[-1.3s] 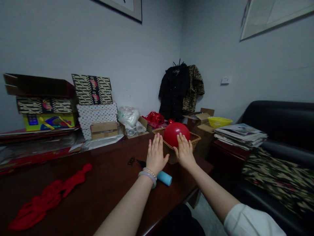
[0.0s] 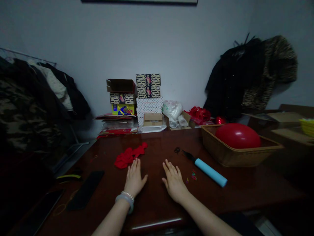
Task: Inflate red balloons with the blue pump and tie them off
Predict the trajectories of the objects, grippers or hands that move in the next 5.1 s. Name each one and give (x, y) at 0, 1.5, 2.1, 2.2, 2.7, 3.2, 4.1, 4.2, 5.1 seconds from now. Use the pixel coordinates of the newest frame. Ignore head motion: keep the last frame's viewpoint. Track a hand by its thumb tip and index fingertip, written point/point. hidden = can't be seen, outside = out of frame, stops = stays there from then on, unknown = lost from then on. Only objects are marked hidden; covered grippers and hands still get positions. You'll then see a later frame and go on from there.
red balloon: hidden (155, 166) (168, 169) (168, 171) (155, 176) (149, 171) (146, 168) (143, 166) (139, 163)
blue balloon pump: (207, 170) (207, 170) (207, 170) (207, 170) (207, 170) (208, 171) (189, 164) (180, 169) (168, 183)
left hand: (144, 174)/(139, 160) (152, 165)/(149, 163) (155, 165)/(154, 166) (159, 166)/(163, 173) (156, 169)/(157, 169) (150, 165)/(152, 163) (146, 164)/(148, 161) (142, 163)/(145, 159) (138, 161)/(139, 156)
right hand: (166, 178)/(163, 164) (158, 175)/(153, 175) (168, 166)/(165, 165) (167, 168)/(164, 165) (162, 182)/(154, 178) (192, 164)/(194, 156) (189, 166)/(188, 156) (181, 169)/(179, 158) (170, 183)/(168, 168)

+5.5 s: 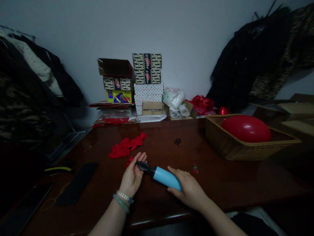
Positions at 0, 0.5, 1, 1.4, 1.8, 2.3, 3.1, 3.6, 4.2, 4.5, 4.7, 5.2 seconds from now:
red balloon: (130, 161) (124, 167) (125, 170) (125, 167) (131, 163) (129, 161) (114, 160) (122, 152) (125, 153) hidden hidden hidden
blue balloon pump: (164, 177) (160, 192) (163, 200) (157, 186) (159, 177) (158, 173) (149, 173) (148, 170) (149, 170) (146, 174) stops
left hand: (137, 158)/(139, 153) (134, 159)/(132, 165) (137, 162)/(137, 165) (135, 159)/(137, 159) (129, 157)/(131, 161) (125, 154)/(132, 154) (121, 146)/(124, 157) (121, 145)/(125, 152) (123, 144)/(127, 151) (117, 147)/(121, 160) (117, 147)/(120, 162) (123, 147)/(121, 160)
right hand: (171, 190)/(168, 168) (174, 177)/(172, 176) (184, 164)/(180, 165) (164, 204)/(159, 181) (167, 188)/(164, 170) (166, 181)/(163, 166) (159, 184)/(158, 167) (158, 181)/(158, 165) (159, 182)/(158, 165) (156, 185)/(156, 168) stops

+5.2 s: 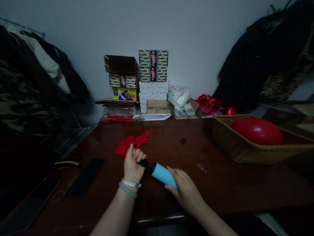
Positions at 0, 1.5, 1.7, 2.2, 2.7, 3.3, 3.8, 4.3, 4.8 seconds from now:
red balloon: hidden (121, 150) (116, 152) (113, 148) (114, 144) (99, 148) (113, 148) (113, 149) (100, 148)
blue balloon pump: (161, 174) (159, 174) (162, 172) (164, 168) (162, 169) (166, 167) (165, 169) (162, 170) (168, 167)
left hand: (134, 144)/(132, 157) (126, 143)/(129, 154) (118, 144)/(122, 153) (116, 144)/(124, 148) (123, 141)/(128, 155) (108, 142)/(113, 154) (123, 145)/(129, 156) (125, 145)/(129, 155) (110, 144)/(114, 152)
right hand: (168, 185)/(167, 167) (165, 186)/(165, 169) (170, 183)/(169, 165) (172, 178)/(172, 163) (168, 181)/(170, 165) (173, 176)/(173, 161) (172, 177)/(172, 164) (168, 179)/(170, 165) (176, 179)/(176, 162)

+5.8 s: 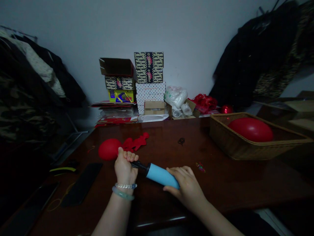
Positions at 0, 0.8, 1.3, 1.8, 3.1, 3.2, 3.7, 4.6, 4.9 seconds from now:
red balloon: (109, 149) (98, 154) (117, 152) (98, 153) (115, 152) (115, 151) (101, 153) (112, 152) (112, 152)
left hand: (121, 145)/(125, 157) (111, 148)/(114, 158) (129, 148)/(133, 160) (111, 146)/(114, 157) (128, 148)/(130, 159) (127, 147)/(129, 158) (113, 148)/(113, 157) (127, 148)/(129, 159) (126, 146)/(129, 158)
right hand: (165, 188)/(167, 170) (173, 184)/(172, 169) (167, 189)/(169, 173) (170, 184)/(170, 167) (166, 187)/(168, 172) (165, 188)/(167, 172) (170, 184)/(170, 168) (170, 185)/(171, 170) (167, 188)/(169, 171)

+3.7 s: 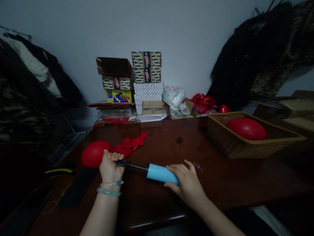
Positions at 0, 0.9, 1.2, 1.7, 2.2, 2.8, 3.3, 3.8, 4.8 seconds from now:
red balloon: (96, 154) (107, 153) (107, 153) (82, 157) (94, 155) (105, 150) (83, 158) (85, 159) (103, 152)
left hand: (108, 149)/(108, 158) (123, 149)/(125, 160) (122, 147)/(124, 159) (101, 150)/(101, 159) (109, 150)/(111, 160) (119, 146)/(123, 160) (102, 149)/(102, 159) (102, 151)/(103, 161) (119, 147)/(122, 159)
right hand: (165, 184)/(166, 168) (165, 185)/(167, 170) (163, 188)/(164, 172) (170, 181)/(169, 166) (168, 184)/(168, 170) (162, 192)/(164, 176) (170, 185)/(169, 168) (170, 185)/(169, 170) (161, 191)/(163, 173)

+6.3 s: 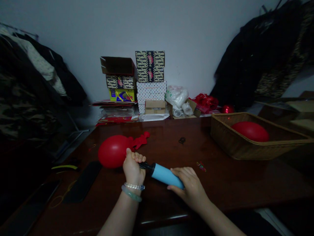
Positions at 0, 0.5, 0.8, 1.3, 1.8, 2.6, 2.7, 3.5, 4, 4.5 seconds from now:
red balloon: (115, 151) (101, 153) (91, 155) (101, 153) (116, 150) (91, 158) (93, 157) (112, 155) (109, 155) (99, 156)
blue balloon pump: (163, 174) (162, 171) (164, 169) (165, 173) (164, 175) (166, 169) (167, 169) (164, 174) (162, 174) (162, 171)
left hand: (129, 146)/(133, 158) (117, 146)/(119, 156) (108, 147)/(109, 156) (118, 147)/(119, 157) (129, 146)/(132, 158) (108, 147)/(108, 157) (109, 148)/(110, 157) (127, 147)/(130, 158) (125, 145)/(129, 157) (116, 147)/(118, 156)
right hand: (169, 187)/(170, 171) (171, 184)/(172, 167) (175, 181)/(174, 165) (173, 184)/(173, 168) (170, 187)/(171, 171) (177, 179)/(176, 164) (177, 179)/(176, 165) (170, 185)/(171, 170) (168, 184)/(170, 170) (171, 183)/(172, 167)

